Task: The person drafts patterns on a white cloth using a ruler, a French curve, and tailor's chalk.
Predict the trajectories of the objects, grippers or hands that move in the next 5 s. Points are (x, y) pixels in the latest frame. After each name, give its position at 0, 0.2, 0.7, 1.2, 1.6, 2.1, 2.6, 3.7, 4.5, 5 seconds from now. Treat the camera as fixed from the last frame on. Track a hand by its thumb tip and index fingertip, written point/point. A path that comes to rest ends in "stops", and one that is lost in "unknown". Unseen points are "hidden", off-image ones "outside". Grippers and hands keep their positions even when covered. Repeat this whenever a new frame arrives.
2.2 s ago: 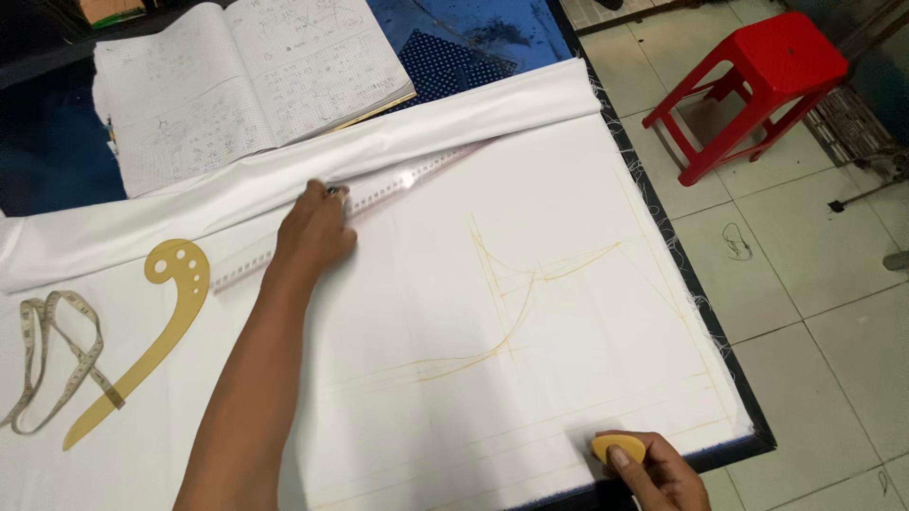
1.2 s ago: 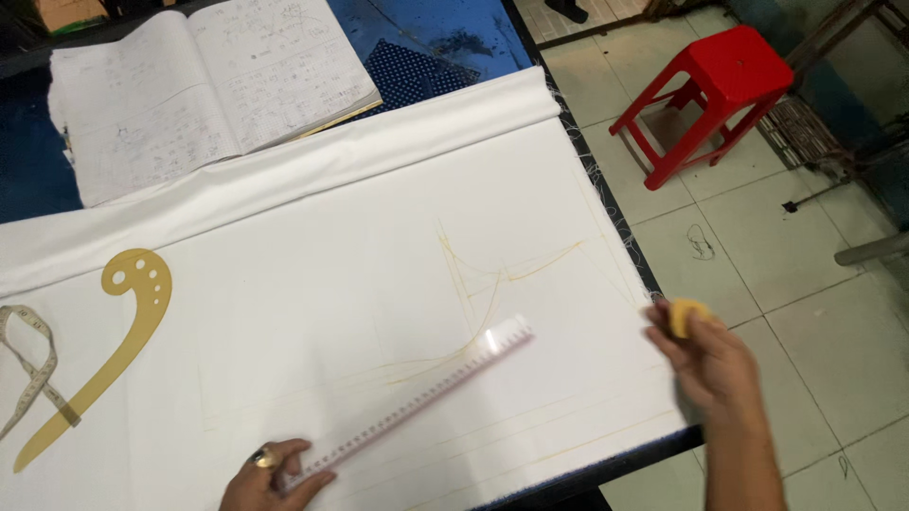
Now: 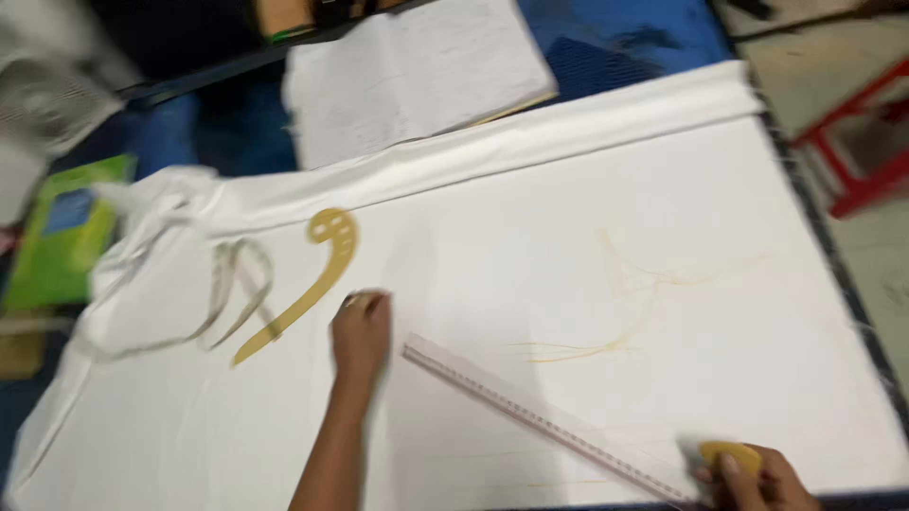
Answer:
clear straight ruler with red markings: (547, 424) (540, 361) (563, 420) (632, 434) (596, 431) (612, 425) (777, 393) (677, 267) (449, 305) (449, 305)
yellow French curve: (321, 288) (321, 288) (321, 288) (321, 288) (321, 288) (321, 288) (321, 288) (321, 288) (326, 275) (398, 279)
yellow tailor's chalk: (730, 456) (707, 453) (733, 450) outside (817, 456) (848, 489) (860, 447) outside (668, 461) (678, 449)
left hand: (382, 302)/(387, 297) (487, 343)/(491, 340) (632, 479)/(647, 435) (668, 439)/(641, 421) (664, 431)/(647, 406) (678, 430)/(638, 408) (777, 385)/(750, 373) (646, 253)/(640, 208) (320, 286)/(321, 280) (383, 306)/(376, 281)
right hand: (724, 456)/(718, 447) (706, 455)/(697, 445) (728, 455)/(717, 445) outside (809, 465)/(817, 471) (827, 488)/(840, 495) (854, 459)/(845, 456) (898, 498)/outside (662, 462)/(660, 468) (679, 453)/(672, 425)

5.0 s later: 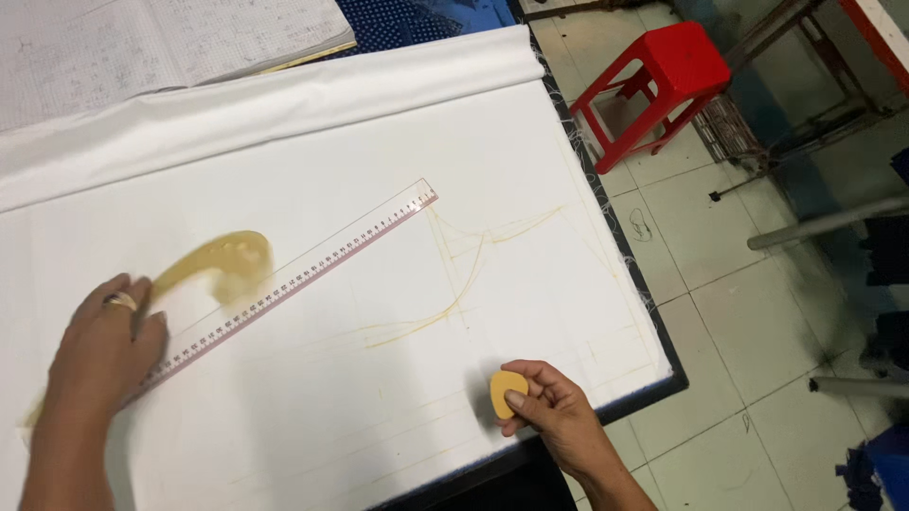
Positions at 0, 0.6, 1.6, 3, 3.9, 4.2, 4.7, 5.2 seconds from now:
yellow French curve: (168, 278) (193, 292) (582, 357) (616, 368) (632, 364) (634, 366) (640, 371) (641, 374)
yellow tailor's chalk: (508, 393) (663, 305) hidden hidden (635, 241) (622, 274) (622, 283) (606, 367)
left hand: (155, 317)/(139, 285) (164, 343)/(149, 337) (634, 370)/(601, 350) (668, 321)/(632, 328) (672, 316)/(634, 319) stops
right hand: (510, 396)/(502, 372) (666, 308)/(652, 288) (639, 313)/(671, 310) (640, 291)/(664, 292) (640, 242)/(622, 233) (629, 275)/(609, 262) (630, 281)/(617, 280) (611, 366)/(597, 373)

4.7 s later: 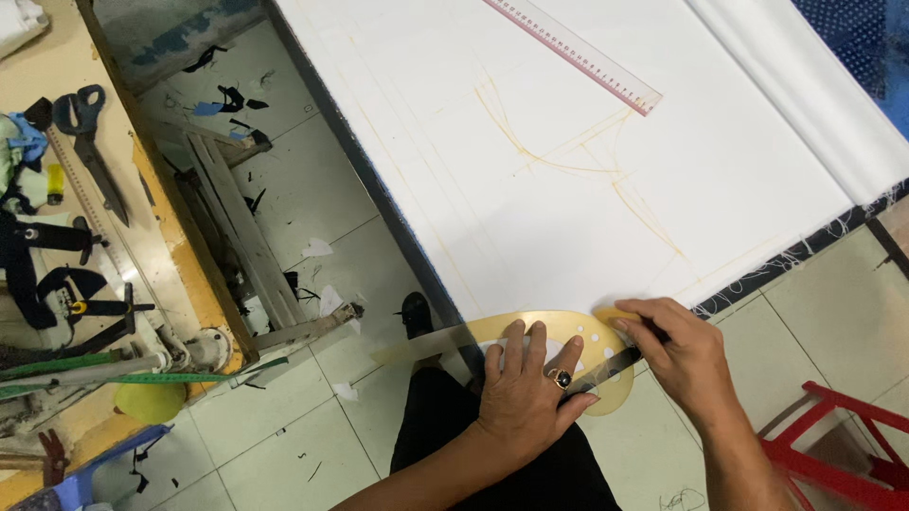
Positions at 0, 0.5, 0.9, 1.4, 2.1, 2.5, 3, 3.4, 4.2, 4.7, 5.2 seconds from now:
yellow French curve: (520, 325) (519, 328) (518, 334) (518, 331) (516, 332) (518, 333) (517, 332) (531, 327) (587, 137) (491, 124) (504, 129)
yellow tailor's chalk: (615, 315) (514, 302) (646, 322) (651, 361) (624, 332) (546, 306) (678, 326) (596, 397) (579, 237) (509, 210) (544, 234)
left hand: (594, 396)/(575, 339) (595, 397)/(579, 339) (593, 408)/(576, 350) (593, 408)/(576, 347) (591, 404)/(575, 349) (594, 404)/(577, 348) (593, 415)/(575, 349) (524, 365)/(534, 330) (458, 267)/(480, 213) (437, 118)/(429, 117) (472, 118)/(477, 121)
right hand: (620, 323)/(617, 308) (516, 306)/(505, 296) (652, 319)/(645, 322) (649, 366)/(648, 357) (624, 337)/(623, 326) (547, 309)/(537, 301) (678, 324)/(675, 339) (600, 396)/(592, 403) (580, 239)/(577, 236) (509, 209)/(501, 213) (542, 234)/(534, 233)

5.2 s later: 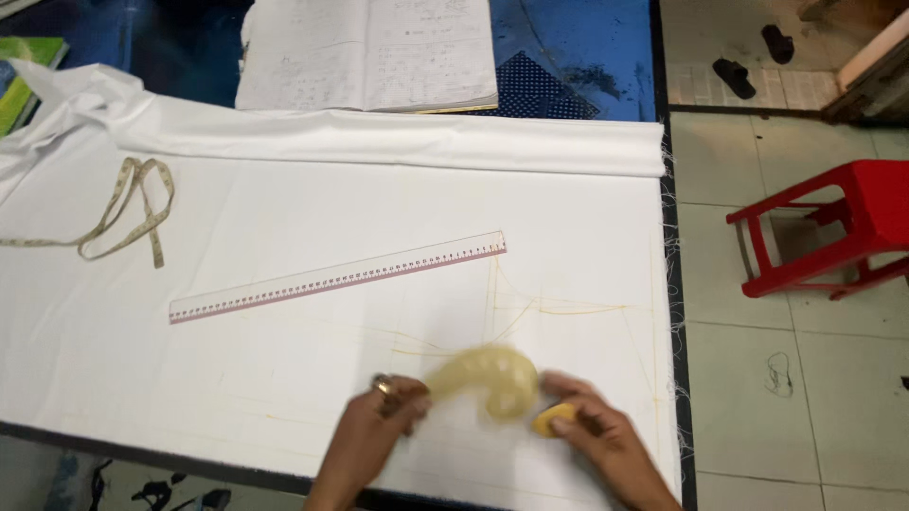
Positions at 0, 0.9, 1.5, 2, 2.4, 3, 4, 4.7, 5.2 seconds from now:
clear straight ruler with red markings: (339, 277) (339, 277) (339, 277) (339, 277) (340, 245) stops
yellow French curve: (447, 378) (595, 287) (601, 293) (596, 299) (596, 300) (594, 299) (590, 302) stops
yellow tailor's chalk: (555, 420) (694, 273) (687, 256) (682, 261) (681, 265) (680, 268) (681, 282) stops
left hand: (422, 398)/(424, 393) (510, 265)/(505, 251) (536, 283)/(543, 280) (502, 274)/(524, 257) (444, 229)/(463, 219) (516, 294)/(540, 287) (526, 297)/(530, 289) (521, 302)/(540, 298) (521, 302)/(539, 299)
right hand: (556, 424)/(548, 426) (698, 273)/(695, 278) (686, 253)/(687, 255) (682, 257)/(685, 262) (681, 261)/(684, 264) (677, 260)/(683, 264) (678, 274)/(686, 279) stops

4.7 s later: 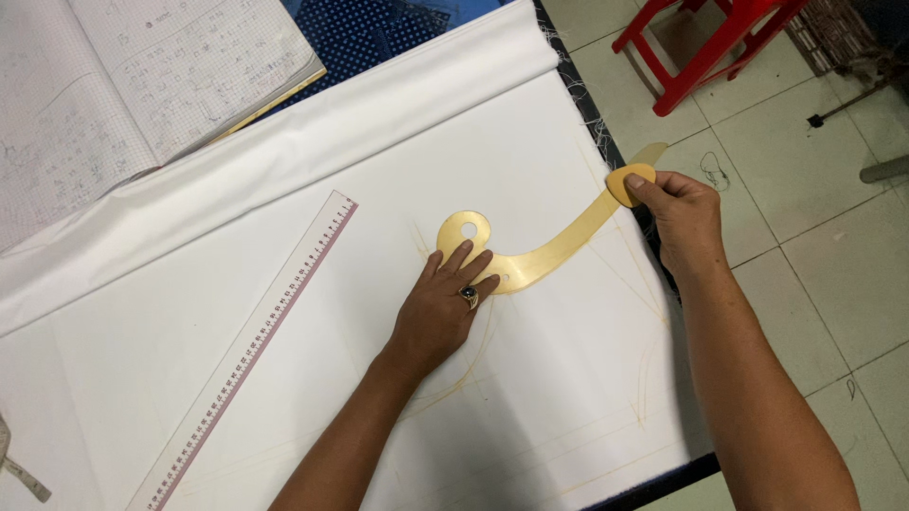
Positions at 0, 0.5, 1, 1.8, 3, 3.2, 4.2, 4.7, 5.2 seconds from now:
yellow tailor's chalk: (631, 185) (631, 185) (629, 184) (627, 180) (625, 180) (636, 174) (512, 293) (505, 296) (571, 256)
left hand: (479, 295)/(497, 279) (479, 295)/(496, 281) (474, 290)/(491, 276) (473, 286)/(489, 274) (487, 269)/(506, 262) (492, 267)/(486, 265) (493, 269)/(493, 271) (494, 270)/(497, 270) (502, 266)/(489, 265)
right hand: (625, 175)/(633, 178) (628, 178)/(636, 178) (625, 175)/(634, 177) (620, 172)/(630, 175) (619, 173)/(628, 175) (625, 173)/(633, 171) (527, 288)/(515, 289) (520, 294)/(506, 292) (617, 257)/(571, 242)

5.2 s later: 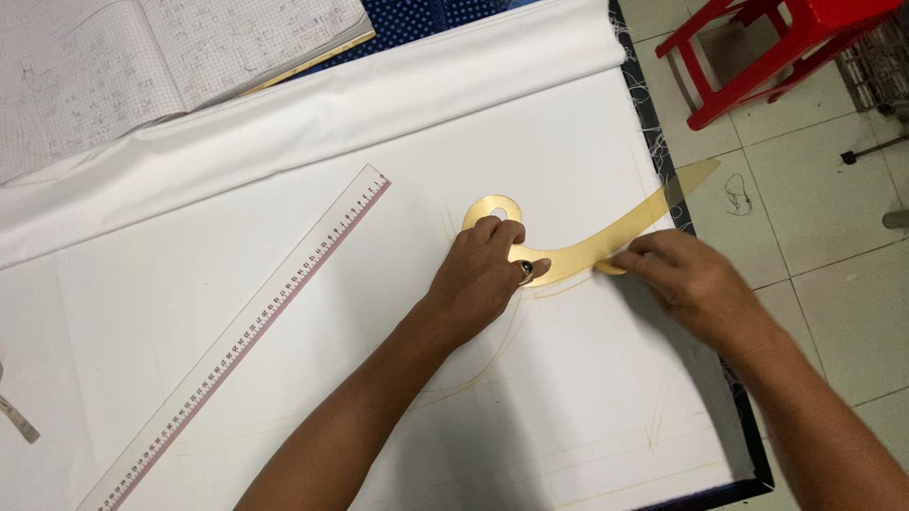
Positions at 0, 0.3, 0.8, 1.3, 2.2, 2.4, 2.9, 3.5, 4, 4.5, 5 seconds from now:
yellow French curve: (584, 254) (580, 255) (584, 255) (584, 254) (576, 257) (581, 253) (511, 133) (467, 218) (459, 213) stops
yellow tailor's chalk: (611, 265) (678, 226) (631, 257) (632, 255) (610, 370) (548, 391) (530, 409) stops
left hand: (538, 267)/(522, 263) (538, 269)/(517, 252) (539, 267)/(514, 256) (538, 263)/(520, 251) (499, 278)/(509, 252) (513, 276)/(526, 275) (477, 180)/(493, 154) (414, 209)/(421, 200) (460, 228)/(462, 209) (463, 234)/(461, 214) (458, 233)/(459, 216)
right hand: (659, 273)/(615, 252) (706, 230)/(682, 218) (647, 267)/(637, 248) (649, 260)/(635, 245) (603, 381)/(604, 368) (550, 403)/(559, 361) (568, 361)/(569, 338) (552, 244)/(568, 221) (554, 239)/(571, 212) (558, 233)/(569, 210) (525, 253)/(561, 213)

